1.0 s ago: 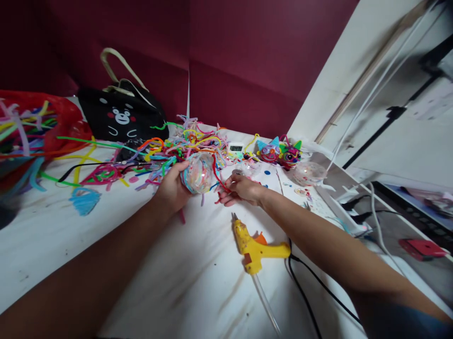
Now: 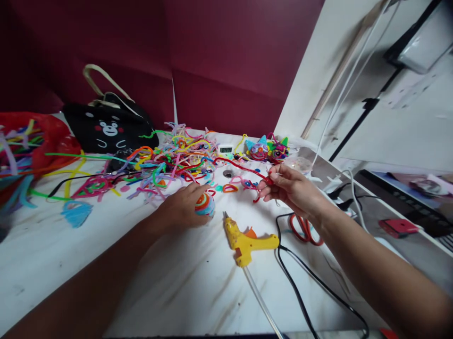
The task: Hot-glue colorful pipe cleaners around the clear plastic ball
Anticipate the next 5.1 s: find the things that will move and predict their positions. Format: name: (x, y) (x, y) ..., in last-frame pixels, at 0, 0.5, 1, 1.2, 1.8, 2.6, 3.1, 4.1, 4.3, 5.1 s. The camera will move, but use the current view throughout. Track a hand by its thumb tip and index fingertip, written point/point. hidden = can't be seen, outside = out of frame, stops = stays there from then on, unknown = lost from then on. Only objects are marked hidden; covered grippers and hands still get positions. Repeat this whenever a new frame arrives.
clear plastic ball wrapped with pipe cleaners: (203, 206) (200, 215) stops
long red pipe cleaner: (246, 169) (252, 178) (255, 188) (253, 182) (252, 181) (250, 185) (250, 186) (248, 181) stops
left hand: (207, 216)/(210, 189) (198, 187)/(196, 172) (256, 198)/(260, 181) (252, 186)/(251, 186) (245, 184)/(241, 189) (243, 182)/(242, 186) (242, 183)/(242, 186) (239, 179)/(241, 182) (238, 177)/(239, 183) (236, 175)/(239, 179)
right hand: (264, 175)/(272, 176) (289, 186)/(292, 187) (262, 181)/(266, 184) (257, 181)/(259, 185) (255, 183)/(253, 175) (254, 190)/(254, 193) (257, 192)/(256, 197) (251, 185)/(253, 194) (254, 186)/(257, 195) (257, 187)/(258, 195)

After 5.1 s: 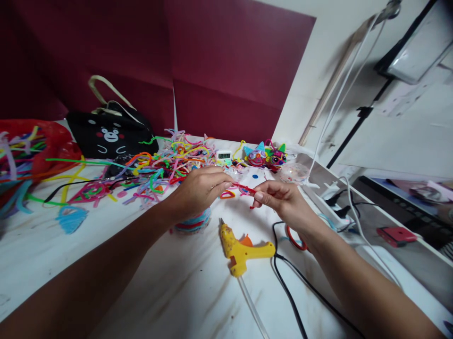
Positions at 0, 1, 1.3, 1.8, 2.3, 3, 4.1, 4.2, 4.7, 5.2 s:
long red pipe cleaner: (243, 187) (244, 186) (244, 183) (243, 176) (241, 175) (241, 175) (236, 180) (238, 181) (246, 185) (248, 190)
left hand: (231, 182)/(234, 186) (228, 178)/(227, 182) (224, 176)/(221, 179) (213, 168)/(212, 172) (211, 167)/(213, 169) (216, 170)/(213, 175) (224, 178)/(224, 182) (223, 177)/(223, 181) (220, 175)/(224, 178) (218, 180)/(229, 181)
right hand: (252, 194)/(253, 202) (256, 192)/(256, 200) (262, 191)/(264, 201) (269, 188)/(272, 195) (265, 187)/(270, 194) (259, 196)/(260, 194) (240, 186)/(251, 197) (242, 186)/(252, 196) (260, 198)/(265, 211) (263, 210)/(259, 218)

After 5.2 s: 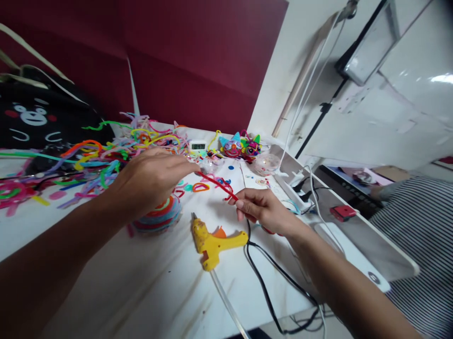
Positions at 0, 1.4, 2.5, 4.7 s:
long red pipe cleaner: (218, 184) (220, 191) (236, 206) (245, 226)
left hand: (184, 175)/(198, 175) (192, 178)/(193, 181) (205, 199)/(209, 205) (214, 207)/(221, 209)
right hand: (233, 204)/(231, 212) (236, 208)/(234, 219) (239, 221)/(234, 219) (255, 232)/(248, 236)

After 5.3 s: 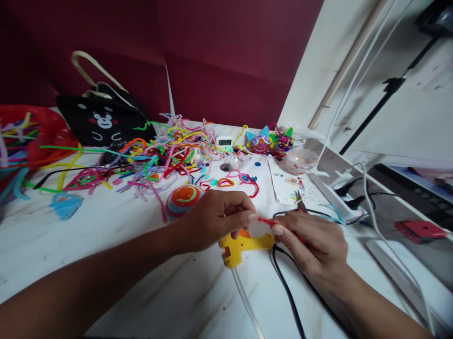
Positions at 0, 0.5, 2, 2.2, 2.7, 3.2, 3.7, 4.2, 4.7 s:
clear plastic ball wrapped with pipe cleaners: (184, 202) (184, 202) (179, 179) (170, 165) (208, 161) (212, 175) (211, 174) stops
long red pipe cleaner: (267, 221) (273, 211) (263, 219) (262, 218) (275, 196) (270, 197) (263, 219) (272, 198) (277, 201)
left hand: (257, 218)/(252, 226) (243, 199)/(240, 205) (180, 183)/(175, 162) (157, 157)/(169, 152) (187, 152)/(211, 151) (201, 179)/(211, 173) (211, 191)/(211, 168) (209, 185)/(208, 174) (205, 181)/(206, 172)
right hand: (275, 227)/(268, 235) (283, 217)/(279, 229) (268, 222)/(260, 228) (267, 221)/(260, 230) (276, 201)/(264, 201) (273, 200)/(279, 184) (277, 205)/(274, 196) (276, 203)/(274, 191) (258, 253)/(235, 228)

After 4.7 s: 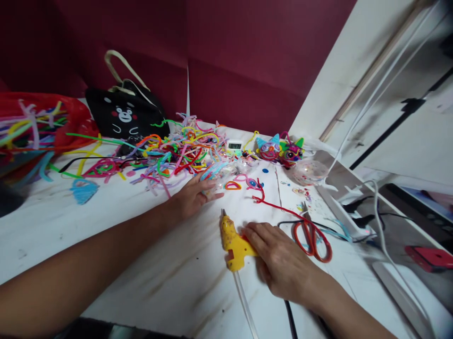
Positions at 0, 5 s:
clear plastic ball wrapped with pipe cleaners: (220, 174) (227, 193)
yellow hot glue gun: (236, 245) (285, 229)
left hand: (216, 182)/(217, 173) (235, 210)/(230, 183)
right hand: (261, 259)/(240, 231) (275, 246)/(267, 227)

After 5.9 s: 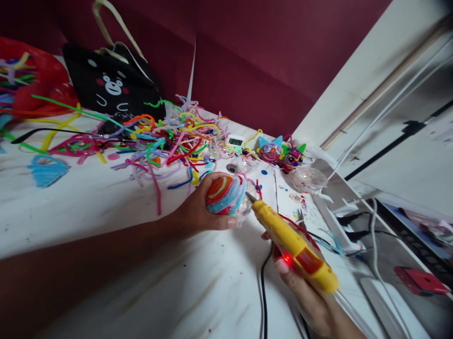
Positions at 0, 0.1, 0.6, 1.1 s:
right hand: (275, 257)/(267, 235) (274, 258)/(264, 235) (271, 259)/(264, 236) (269, 265)/(260, 241)

